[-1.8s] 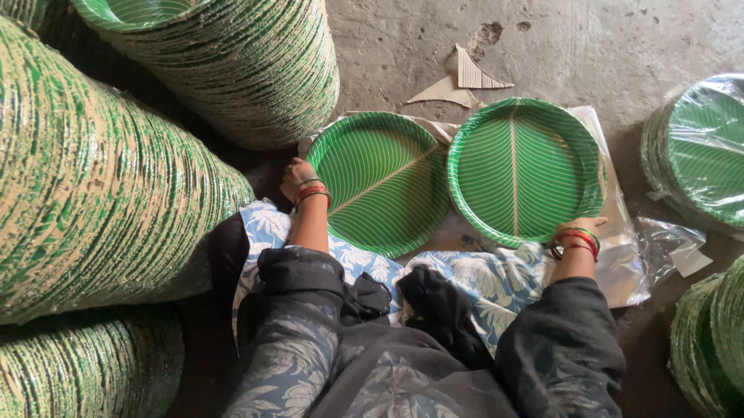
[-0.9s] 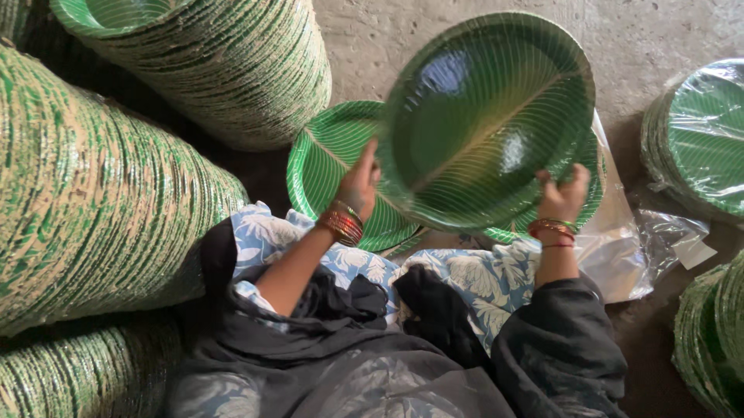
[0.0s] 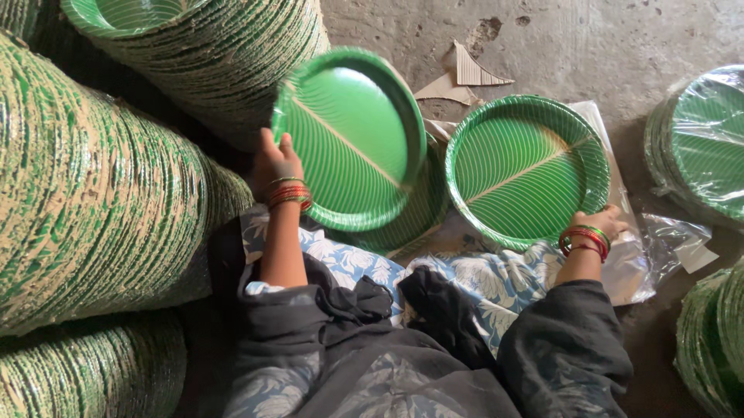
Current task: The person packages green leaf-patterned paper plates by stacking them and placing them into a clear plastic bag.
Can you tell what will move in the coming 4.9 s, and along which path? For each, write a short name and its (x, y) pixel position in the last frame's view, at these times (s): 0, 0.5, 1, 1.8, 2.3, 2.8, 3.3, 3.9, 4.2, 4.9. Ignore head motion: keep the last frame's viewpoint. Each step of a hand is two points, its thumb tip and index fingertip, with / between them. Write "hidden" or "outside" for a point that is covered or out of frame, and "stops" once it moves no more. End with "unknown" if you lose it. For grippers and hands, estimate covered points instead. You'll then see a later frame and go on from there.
green leaf-patterned paper plate: (349, 139) (371, 94) (459, 136) (537, 169) (557, 175) (557, 175) hidden hidden hidden hidden
green leaf-patterned paper plate: (378, 192) (378, 192) (378, 192) (380, 185) (396, 113) (468, 162) (565, 172) (551, 179) stops
green leaf-patterned paper plate: hidden hidden hidden hidden (378, 196) (378, 196) (378, 196) (383, 178) (387, 155) (585, 126)
left hand: (287, 133)/(275, 136) (295, 133)/(276, 131) (362, 148)/(357, 144) (305, 167)/(298, 170) (314, 133)/(309, 140) (369, 154)/(363, 147) (329, 181)/(310, 178) (316, 173)/(303, 158) (306, 151)/(293, 142) (328, 182)/(318, 168)
right hand: (582, 215)/(610, 208) (486, 229)/(487, 195) (529, 186)/(536, 172) (596, 220)/(624, 229) (561, 187)/(579, 178) (578, 186)/(559, 177) (620, 221)/(641, 216) (517, 224)/(541, 183) (515, 201)/(534, 175) (607, 210)/(613, 208)

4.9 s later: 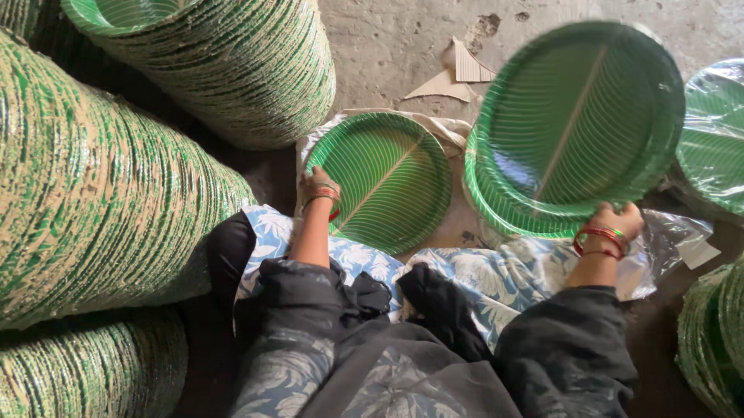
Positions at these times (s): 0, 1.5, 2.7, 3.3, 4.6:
green leaf-patterned paper plate: (578, 120) (558, 177) hidden hidden hidden
green leaf-patterned paper plate: (378, 182) (463, 133) (544, 164) (544, 164) hidden
green leaf-patterned paper plate: hidden (382, 187) (382, 187) (391, 187) (552, 166)
left hand: (329, 181)/(319, 168) (371, 156)/(363, 149) (312, 169)/(310, 171) (322, 179)/(314, 182) (465, 195)/(464, 176)
right hand: (603, 202)/(609, 200) (527, 181)/(537, 169) (508, 207)/(533, 171) (515, 212)/(537, 179) (536, 203)/(573, 167)

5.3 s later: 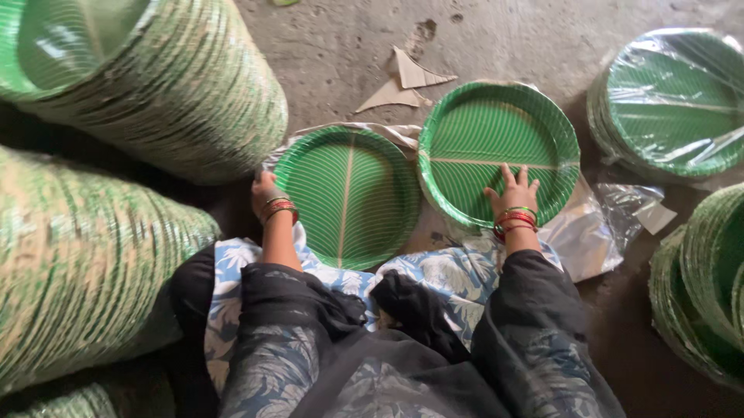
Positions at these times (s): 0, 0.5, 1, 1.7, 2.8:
green leaf-patterned paper plate: (346, 197) (343, 190) (311, 133) (502, 164) (503, 83)
left hand: (267, 178)/(271, 183) (266, 163)/(261, 162) (223, 150)/(219, 144) (434, 181)/(418, 145) (431, 162)/(436, 163)
right hand: (484, 193)/(504, 162) (491, 197)/(507, 168) (493, 171)/(501, 162) (549, 209)/(587, 193) (577, 181)/(605, 176)

